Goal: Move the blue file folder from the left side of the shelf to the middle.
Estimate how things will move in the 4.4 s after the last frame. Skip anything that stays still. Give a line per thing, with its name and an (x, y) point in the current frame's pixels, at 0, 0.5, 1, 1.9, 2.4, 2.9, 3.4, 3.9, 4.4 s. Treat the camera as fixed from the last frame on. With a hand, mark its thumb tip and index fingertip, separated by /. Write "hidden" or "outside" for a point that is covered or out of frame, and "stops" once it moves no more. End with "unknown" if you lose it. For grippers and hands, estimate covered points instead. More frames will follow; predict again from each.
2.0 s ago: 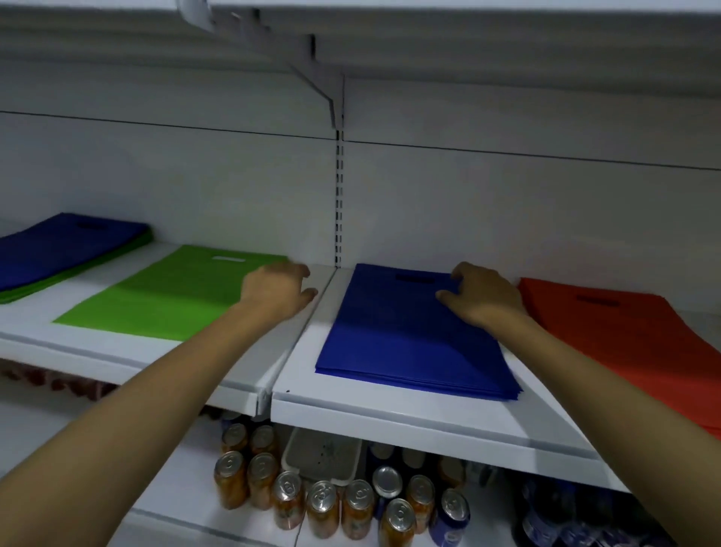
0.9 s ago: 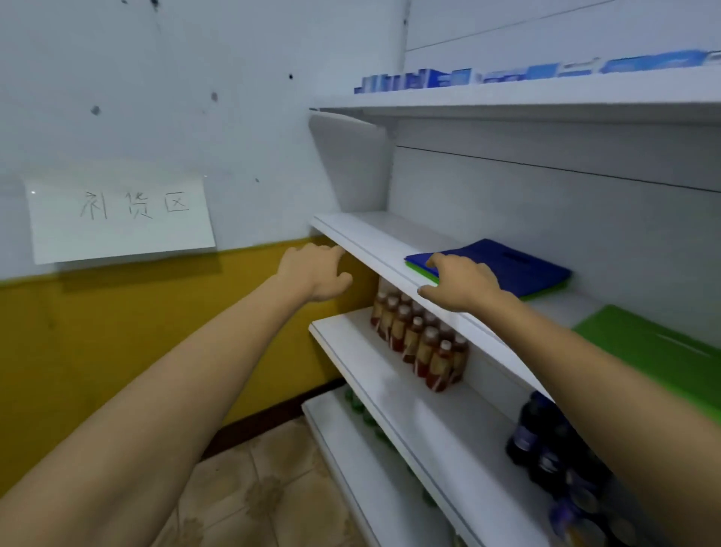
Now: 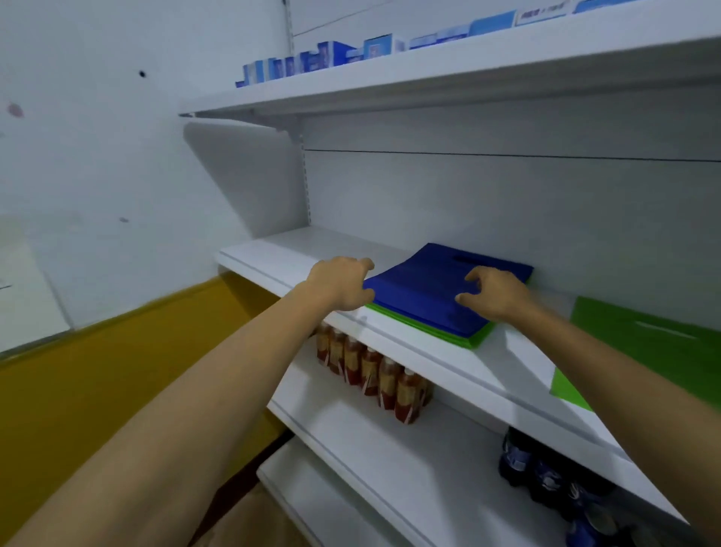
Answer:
blue flat bag with cut-out handle: (442, 286) (445, 290) (463, 298) (503, 281) outside hidden hidden outside outside
left hand: (371, 286)/(370, 259) (410, 278)/(408, 261) (440, 276)/(446, 269) (459, 254)/(464, 255) (632, 277)/(631, 277) outside outside outside outside
right hand: (456, 294)/(467, 276) (472, 303)/(487, 289) (498, 297)/(549, 286) (547, 265)/(562, 256) outside unknown

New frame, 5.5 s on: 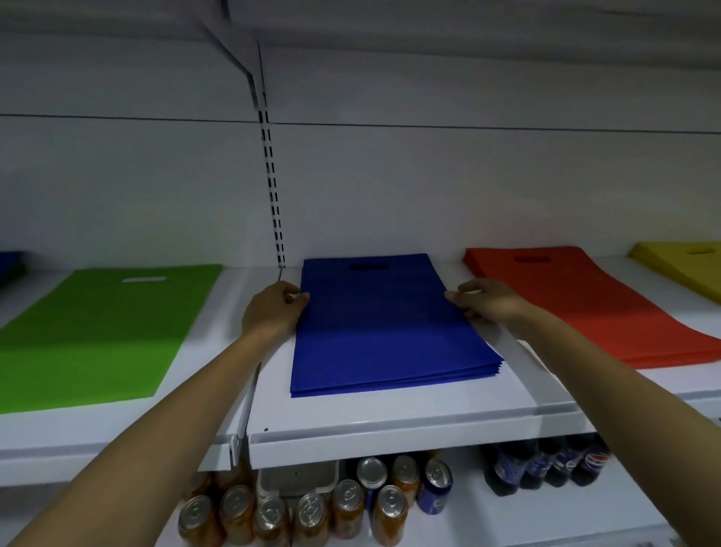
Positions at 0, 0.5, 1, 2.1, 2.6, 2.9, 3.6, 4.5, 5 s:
blue flat bag with cut-out handle: (9, 262) (9, 262) (9, 262) (9, 262) (9, 262) outside outside (31, 320) (227, 408)
left hand: (306, 290)/(296, 287) (309, 293)/(291, 269) (174, 302)/(157, 253) outside outside outside outside outside (9, 406)/(56, 328)
right hand: (444, 294)/(456, 295) (435, 299)/(449, 275) (296, 287)/(292, 239) outside outside outside outside outside (119, 532)/(189, 445)

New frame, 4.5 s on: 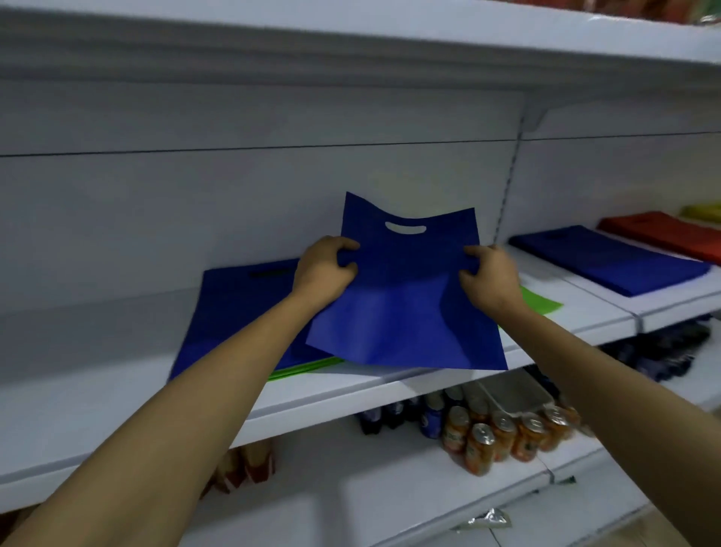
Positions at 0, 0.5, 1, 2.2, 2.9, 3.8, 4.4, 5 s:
blue flat bag with cut-out handle: (406, 291) (660, 295) outside (601, 268) (572, 272) (578, 269) (571, 254) (571, 254)
left hand: (353, 262)/(358, 241) (616, 286)/(604, 249) outside (599, 254)/(574, 242) (583, 263)/(551, 250) (585, 236)/(593, 245) (592, 234)/(566, 205) (601, 327)/(565, 280)
right hand: (466, 271)/(468, 246) outside outside (655, 245)/(649, 226) (634, 251)/(627, 241) (657, 228)/(638, 237) (639, 230)/(616, 197) (618, 298)/(572, 250)

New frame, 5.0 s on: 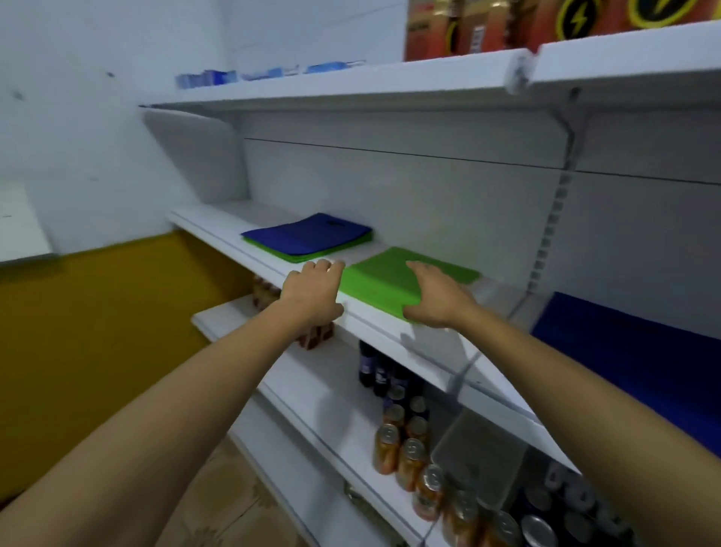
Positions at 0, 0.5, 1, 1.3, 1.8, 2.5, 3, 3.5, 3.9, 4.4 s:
blue flat bag with cut-out handle: (308, 233) (308, 233) (308, 233) (308, 233) (308, 233) (307, 240) (303, 229) (332, 227) (394, 277) (495, 331)
left hand: (342, 304)/(341, 257) (183, 282)/(181, 245) (146, 264)/(142, 232) (221, 242)/(224, 223) (279, 223)/(282, 213) (293, 235)/(302, 230) (297, 223)/(299, 212) (327, 216)/(336, 215) (383, 259)/(390, 263) (471, 294)/(475, 298)
right hand: (401, 314)/(409, 260) (237, 289)/(243, 253) (218, 261)/(226, 232) (269, 248)/(283, 224) (311, 234)/(333, 225) (319, 244)/(346, 243) (318, 224)/(319, 224) (355, 230)/(352, 229) (443, 302)/(441, 303) (572, 405)/(563, 405)

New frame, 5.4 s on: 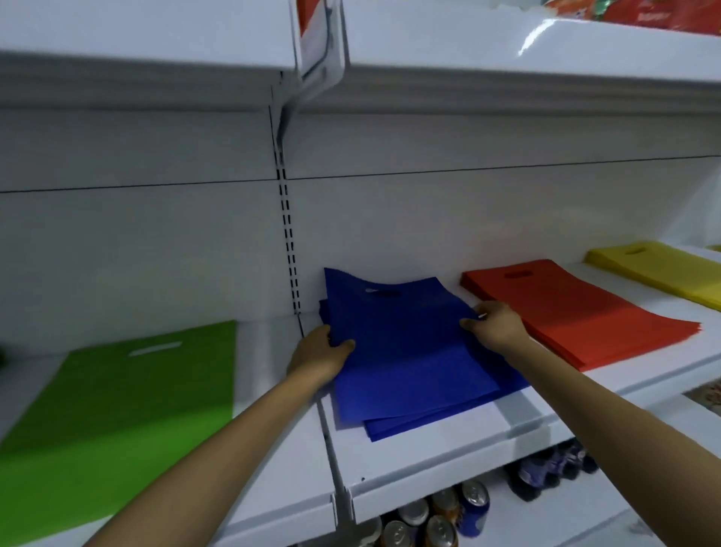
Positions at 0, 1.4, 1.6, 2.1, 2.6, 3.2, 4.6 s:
blue flat bag with cut-out handle: (408, 346) (426, 345) stops
blue flat bag with cut-out handle: outside outside outside outside outside outside (198, 390)
left hand: (353, 335)/(345, 332) (202, 414)/(164, 372) outside unknown
right hand: (461, 318)/(468, 322) (322, 350)/(320, 325) (194, 418)/(196, 377) outside outside outside (217, 385)/(218, 384)

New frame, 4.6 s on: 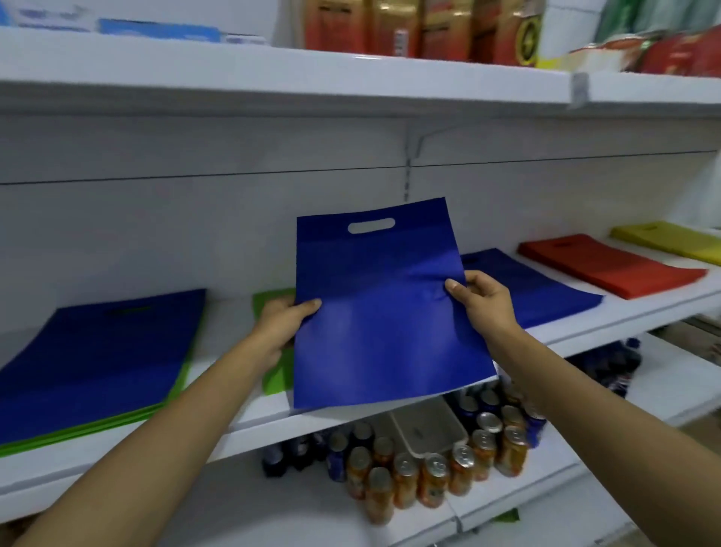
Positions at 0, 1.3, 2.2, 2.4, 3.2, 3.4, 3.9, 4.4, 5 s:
blue flat bag with cut-out handle: (383, 307) (505, 291) (478, 303) (476, 303) (460, 294) (460, 294) (460, 294) hidden hidden
blue flat bag with cut-out handle: (101, 359) (101, 359) (101, 359) (101, 359) (101, 359) (101, 359) (101, 359) (101, 359) (152, 358)
left hand: (321, 301)/(320, 300) (479, 265)/(476, 268) (489, 279)/(451, 273) (489, 288)/(458, 274) (482, 286)/(461, 283) (462, 295)/(443, 282) (254, 393)/(226, 376) (28, 476)/outside (62, 380)/(56, 383)
right hand: (449, 279)/(447, 280) (572, 262)/(573, 259) (549, 276)/(544, 272) (550, 281)/(545, 272) (558, 272)/(553, 272) (530, 261)/(525, 258) (336, 336)/(324, 308) (190, 382)/(190, 356) (180, 339)/(204, 325)

